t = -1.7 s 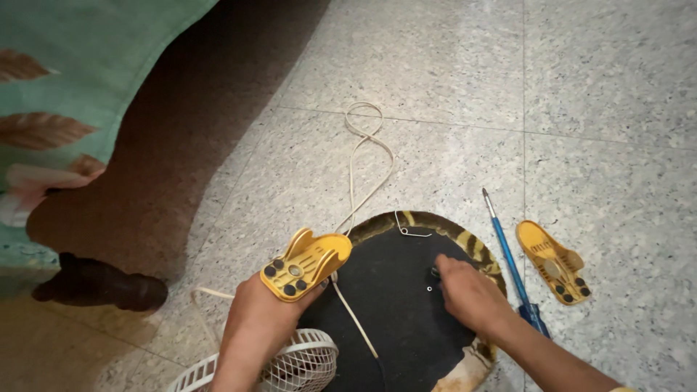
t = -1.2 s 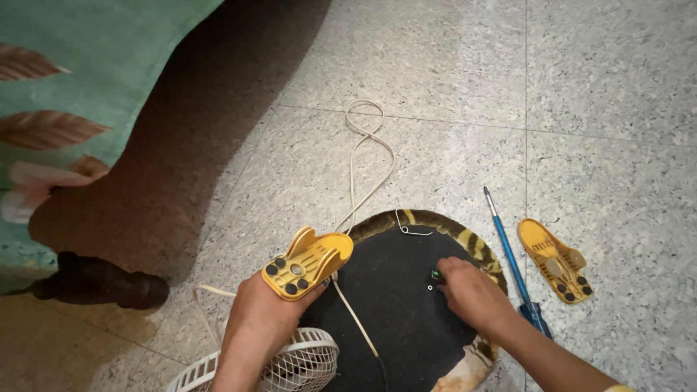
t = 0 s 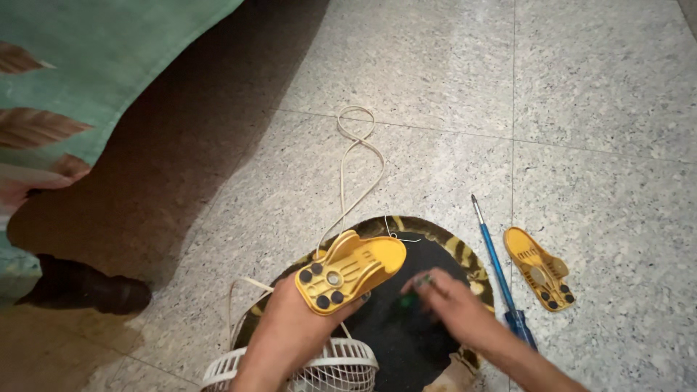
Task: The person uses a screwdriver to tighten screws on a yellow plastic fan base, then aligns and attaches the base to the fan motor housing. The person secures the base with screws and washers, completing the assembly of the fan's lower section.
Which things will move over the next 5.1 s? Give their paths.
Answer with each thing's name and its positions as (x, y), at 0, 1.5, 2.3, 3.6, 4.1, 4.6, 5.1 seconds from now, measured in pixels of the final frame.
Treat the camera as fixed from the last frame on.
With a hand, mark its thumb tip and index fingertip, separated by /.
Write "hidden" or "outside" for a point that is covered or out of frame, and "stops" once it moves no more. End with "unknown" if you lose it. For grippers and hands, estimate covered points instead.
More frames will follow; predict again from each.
small white fan with yellow clamp base: (335, 279) (317, 282) (316, 278) (303, 303) (312, 293) stops
green-handled screwdriver: (415, 291) (342, 232) (290, 223) (424, 218) (404, 224) (392, 228) (396, 219)
left hand: (368, 290)/(352, 264) (359, 304)/(345, 262) (361, 284)/(345, 254) (335, 325)/(325, 286) (347, 309)/(335, 263) stops
right hand: (418, 287)/(407, 292) (334, 227)/(335, 234) (293, 245)/(311, 247) (412, 218)/(418, 225) (379, 230)/(396, 237) (367, 230)/(380, 235) (372, 219)/(387, 221)

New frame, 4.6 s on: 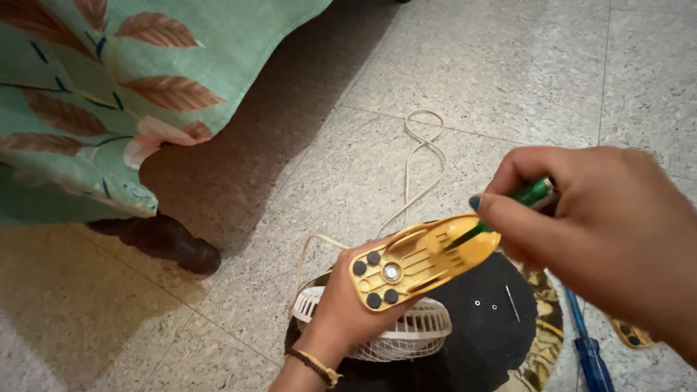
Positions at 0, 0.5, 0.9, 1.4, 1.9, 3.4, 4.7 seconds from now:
small white fan with yellow clamp base: (394, 272) (398, 272) (405, 260) (403, 261) (409, 264) (417, 268) (389, 251)
green-handled screwdriver: (501, 216) (507, 207) (486, 205) (511, 193) (535, 192) (502, 233) (477, 292)
left hand: (429, 296)/(421, 249) (433, 294)/(423, 245) (445, 312)/(422, 233) (432, 289)/(428, 229) (437, 293)/(434, 244) (442, 302)/(444, 259) (417, 278)/(413, 221)
right hand: (475, 214)/(485, 222) (483, 204)/(494, 209) (461, 201)/(486, 209) (475, 166)/(498, 208) (518, 153)/(528, 197) (461, 213)/(477, 237) (475, 297)/(460, 278)

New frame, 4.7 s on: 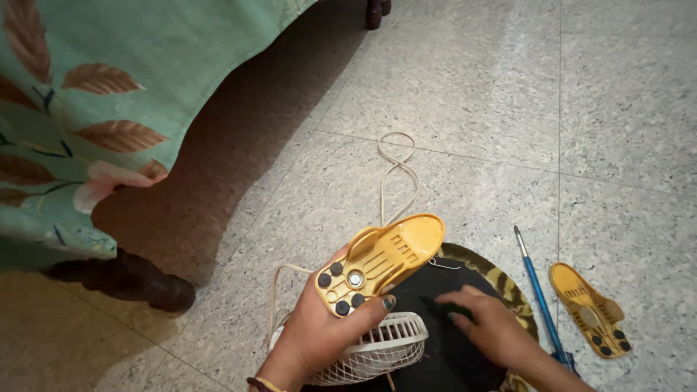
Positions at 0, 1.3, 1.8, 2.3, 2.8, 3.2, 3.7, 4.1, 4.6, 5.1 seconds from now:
small white fan with yellow clamp base: (357, 280) (398, 324) (398, 322) (403, 320) (400, 320) (385, 311) (387, 318) (389, 316) (384, 307) (375, 307)
green-handled screwdriver: (455, 310) (518, 246) (517, 256) (513, 259) (502, 254) (497, 248) (496, 258) (504, 250) (475, 271) (470, 257)
left hand: (385, 307)/(381, 248) (418, 355)/(423, 317) (421, 359)/(428, 315) (425, 358)/(429, 318) (421, 359)/(431, 307) (406, 345)/(410, 300) (407, 349)/(408, 307) (410, 349)/(411, 310) (406, 339)/(412, 288) (397, 337)/(406, 288)
right hand: (453, 316)/(438, 298) (510, 233)/(514, 248) (501, 247)/(510, 258) (494, 252)/(507, 264) (474, 251)/(485, 258) (485, 238)/(490, 254) (472, 245)/(487, 257) (493, 244)/(493, 252) (462, 285)/(456, 273) (452, 265)/(451, 261)

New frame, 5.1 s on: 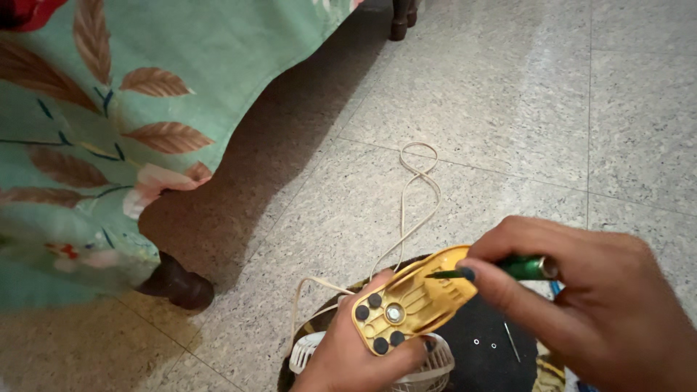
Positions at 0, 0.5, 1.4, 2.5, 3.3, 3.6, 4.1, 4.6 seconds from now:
green-handled screwdriver: (497, 269) (475, 260) (449, 261) (451, 265) (451, 257) (476, 232) (487, 257) (491, 263)
left hand: (419, 345)/(428, 297) (420, 339)/(424, 296) (417, 333)/(421, 281) (419, 336)/(424, 287) (420, 332)/(423, 276) (427, 341)/(430, 297) (421, 343)/(429, 292) (419, 337)/(426, 281)
right hand: (479, 276)/(476, 272) (440, 271)/(436, 267) (416, 271)/(416, 267) (420, 268)/(419, 259) (421, 273)/(421, 263) (461, 239)/(455, 241) (471, 268)/(464, 266) (480, 282)/(473, 276)

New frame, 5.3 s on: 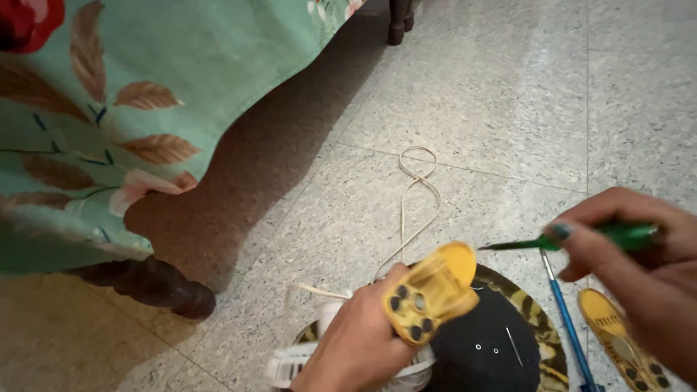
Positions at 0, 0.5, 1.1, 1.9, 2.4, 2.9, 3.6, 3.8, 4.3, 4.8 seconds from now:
small white fan with yellow clamp base: (414, 307) (345, 339) (318, 319) (373, 323) (393, 385) outside outside outside outside (381, 391)
green-handled screwdriver: (575, 240) (502, 300) (478, 337) (519, 288) (512, 333) (509, 355) (483, 371) (498, 365) (515, 354) (512, 350)
left hand: (427, 332)/(421, 302) (399, 344)/(393, 327) (379, 340)/(375, 322) (396, 342)/(399, 294) outside/(406, 368) outside/(401, 382) outside/(405, 374) outside/(404, 374) outside/(405, 373) outside/(396, 376)
right hand: (567, 231)/(557, 242) (486, 297)/(488, 303) (466, 343)/(476, 346) (520, 295)/(514, 295) (508, 318)/(507, 323) (486, 348)/(487, 353) (471, 372)/(469, 373) (472, 358)/(477, 361) (503, 346)/(503, 354) (504, 345)/(499, 349)

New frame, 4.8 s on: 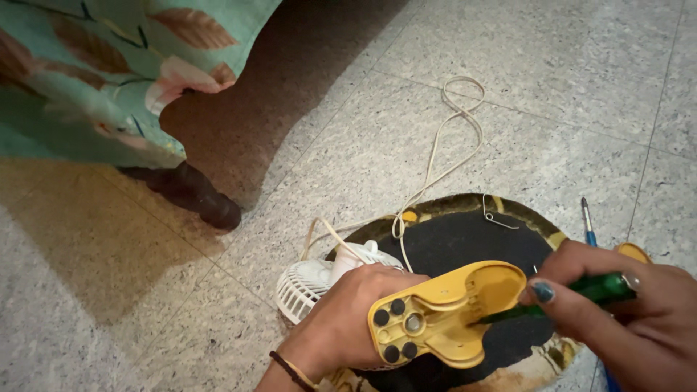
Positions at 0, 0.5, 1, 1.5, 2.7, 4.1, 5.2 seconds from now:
small white fan with yellow clamp base: (415, 321) (404, 306) (413, 288) (424, 286) (426, 255) (441, 310) (446, 290)
green-handled screwdriver: (564, 298) (583, 294) (594, 283) (548, 290) (530, 228) (570, 327) (539, 299)
left hand: (432, 344)/(433, 308) (430, 337)/(436, 289) (437, 324)/(442, 274) (441, 314)/(451, 269) (449, 288)/(448, 259) (450, 319)/(448, 307) (450, 317)/(453, 290)
right hand: (556, 292)/(548, 296) (570, 290)/(568, 296) (591, 274)/(568, 270) (543, 291)/(523, 271) (509, 232)/(491, 220) (568, 329)/(557, 330) (529, 291)/(519, 283)

